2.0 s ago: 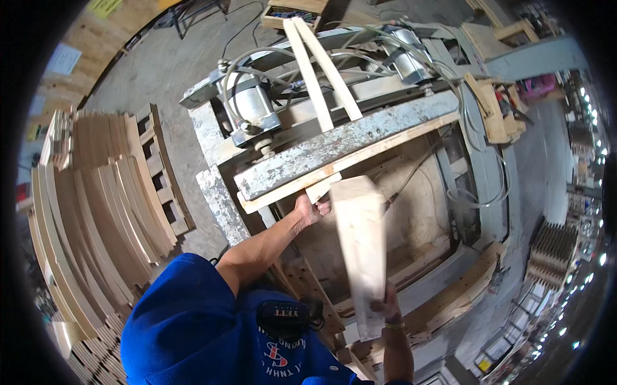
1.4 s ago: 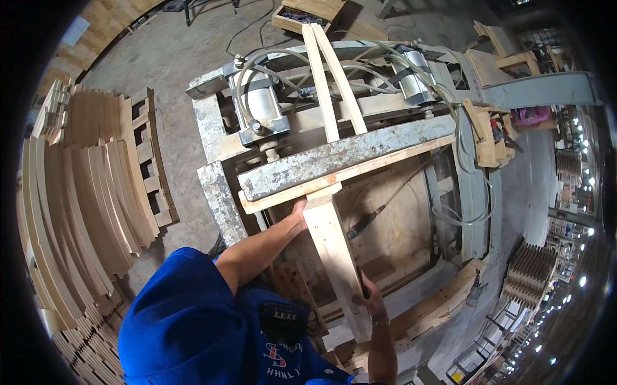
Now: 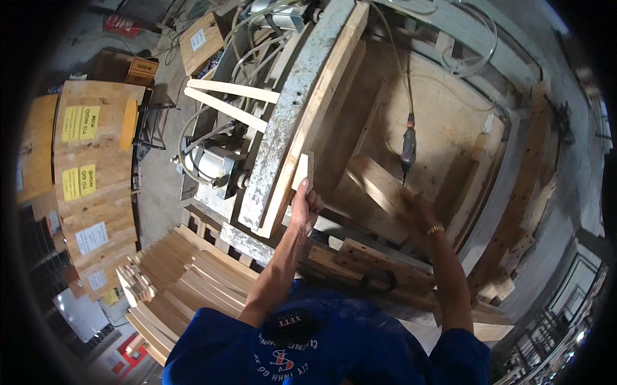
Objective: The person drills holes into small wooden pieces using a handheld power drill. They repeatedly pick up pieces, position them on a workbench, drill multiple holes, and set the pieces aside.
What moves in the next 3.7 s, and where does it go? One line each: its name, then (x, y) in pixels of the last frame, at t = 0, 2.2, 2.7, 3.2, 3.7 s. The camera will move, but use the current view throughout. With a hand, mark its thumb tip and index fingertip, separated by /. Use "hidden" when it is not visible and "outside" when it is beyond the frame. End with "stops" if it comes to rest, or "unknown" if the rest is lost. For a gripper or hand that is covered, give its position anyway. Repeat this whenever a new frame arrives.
handheld power drill with air hose: (409, 147) hidden (413, 173) (393, 194) (384, 199)
curved wooden beam with holes: (388, 194) hidden (396, 222) stops
left hand: (304, 179)/(306, 195) (395, 272)/(383, 276) (295, 219)/(302, 227) (307, 172)/(309, 189) (314, 179)/(313, 191)

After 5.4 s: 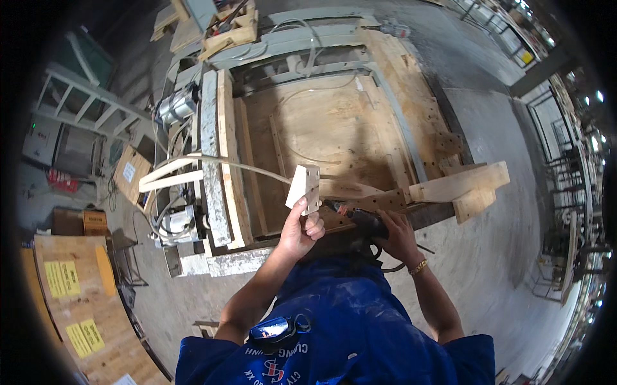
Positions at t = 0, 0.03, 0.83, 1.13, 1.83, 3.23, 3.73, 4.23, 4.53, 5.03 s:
small wooden block with holes: (304, 188) (307, 186) (348, 174) (398, 194) (449, 137) stops
handheld power drill with air hose: (368, 221) (370, 222) (380, 225) stops
curved wooden beam with holes: (460, 183) (460, 183) (460, 183) (460, 183) (473, 180) (449, 196) stops
left hand: (302, 197)/(312, 208) (307, 199)/(316, 207) (343, 173)/(351, 191) (378, 186)/(380, 206) (468, 192)/(465, 187) (462, 94)/(460, 95) (413, 84)/(408, 82) (398, 119)/(392, 122) (359, 184)/(360, 193) (345, 176)/(338, 200)
right hand: (378, 237)/(382, 210) (378, 233)/(385, 207) (365, 199)/(367, 185) (424, 194)/(427, 193) (511, 166)/(505, 170) (509, 105)/(506, 106) (464, 71)/(460, 71) (373, 48)/(367, 51) (364, 57)/(361, 58) (371, 53)/(368, 54)

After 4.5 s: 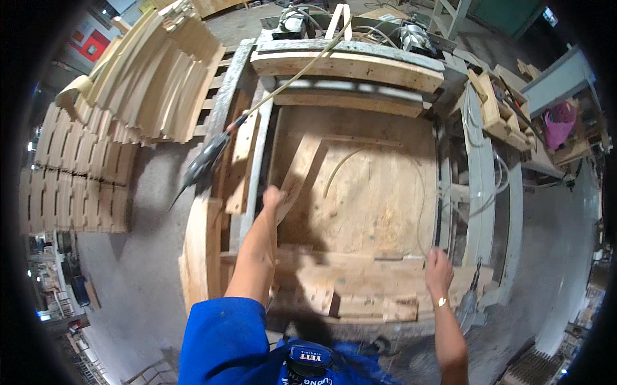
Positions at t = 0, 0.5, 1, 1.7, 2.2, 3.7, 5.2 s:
curved wooden beam with holes: (297, 176) (298, 176) (393, 161) (283, 326) (225, 323) (224, 308) (194, 302)
curved wooden beam with holes: (202, 255) (202, 255) (202, 255) (223, 260) (228, 275) (231, 276) (239, 280)
left hand: (283, 194)/(275, 194) (307, 196)/(286, 181) (385, 173)/(384, 162) (201, 325)/(200, 320) (204, 337)/(207, 326) (193, 298)/(193, 277) (206, 286)/(220, 280)
right hand: (431, 252)/(432, 250) (436, 267)/(437, 265) (446, 239)/(452, 224) (298, 331)/(287, 306) (214, 317)/(227, 301) (214, 295)/(233, 284) (191, 298)/(210, 286)

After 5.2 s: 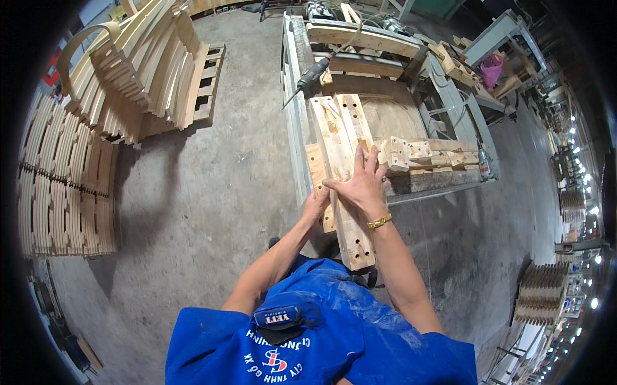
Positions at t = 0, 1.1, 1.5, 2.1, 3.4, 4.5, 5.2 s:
curved wooden beam with holes: (362, 159) hidden hidden (372, 178) stops
curved wooden beam with holes: (340, 183) (363, 170) (355, 172) (351, 170) (350, 179) (348, 177) (342, 176)
flat wooden board with holes: (317, 178) (328, 165) (318, 168) (280, 191) (382, 170) (422, 191) (380, 177)
left hand: (327, 184)/(331, 181) (348, 197)/(318, 163) (330, 199)/(312, 168) (257, 230)/(261, 199) (355, 235)/(344, 219) (354, 226)/(325, 201) (326, 161)/(316, 150)
right hand: (332, 184)/(365, 146) (358, 157)/(342, 147) (365, 184)/(363, 172) (368, 204)/(399, 175) (399, 193)/(386, 187) (433, 209)/(427, 201) (393, 190)/(386, 184)

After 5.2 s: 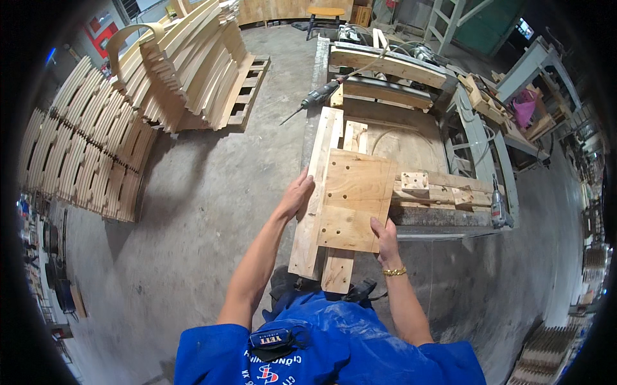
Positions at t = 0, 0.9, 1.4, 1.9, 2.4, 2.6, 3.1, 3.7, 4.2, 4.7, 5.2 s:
handheld power drill with air hose: (320, 94) (320, 94) (320, 94) (327, 97) (367, 98) (416, 170) (431, 229) (518, 212) (516, 182) (480, 145) (460, 113)
left hand: (310, 177)/(308, 167) (316, 193)/(314, 183) (321, 192)/(312, 181) (321, 113)/(307, 102) (342, 134)/(330, 145) (367, 241)/(364, 240) (424, 239)/(423, 203) (441, 190)/(442, 187) (446, 188)/(445, 183) (398, 217)/(398, 210) (384, 194)/(383, 185)
right hand: (372, 217)/(369, 210) (375, 219)/(373, 213) (385, 222)/(376, 217) (419, 270)/(412, 265) (439, 200)/(425, 178) (434, 181)/(389, 138) (409, 256)/(412, 229) (517, 216)/(511, 196) (527, 181)/(521, 157) (499, 140)/(481, 109) (475, 106)/(449, 75)

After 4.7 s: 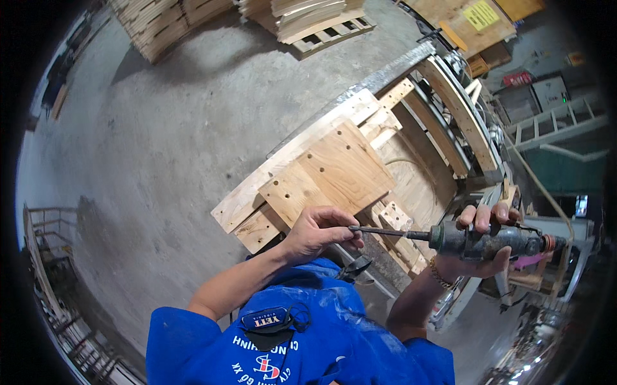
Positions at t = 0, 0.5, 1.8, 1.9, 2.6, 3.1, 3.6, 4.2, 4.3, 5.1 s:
handheld power drill with air hose: (485, 242) (495, 196) (477, 141) (479, 143) (449, 143) (447, 142) (444, 151) (442, 152) (445, 152) (506, 216)
curved wooden beam with holes: (289, 156) (289, 156) (306, 161) (306, 160) (304, 160) (305, 161) (304, 163) (304, 162) (305, 162) (318, 147)
flat wooden board with holes: (328, 179) (328, 179) (336, 191) (336, 190) (336, 193) (337, 190) (337, 189) (336, 187) (336, 187) (336, 194)
left hand: (348, 231)/(355, 224) (355, 198)/(363, 189) (340, 170)/(345, 141) (339, 171)/(346, 142) (341, 172)/(345, 143) (340, 173)/(347, 144) (343, 173)/(349, 145) (341, 173)/(346, 134) (341, 173)/(346, 134) (331, 162)/(329, 126)
right hand: (507, 255)/(518, 211) (517, 201)/(518, 151) (473, 139)/(485, 97) (474, 140)/(487, 98) (419, 149)/(449, 105) (414, 146)/(446, 107) (413, 152)/(440, 109) (413, 152)/(441, 112) (412, 157)/(441, 117) (521, 219)/(523, 194)

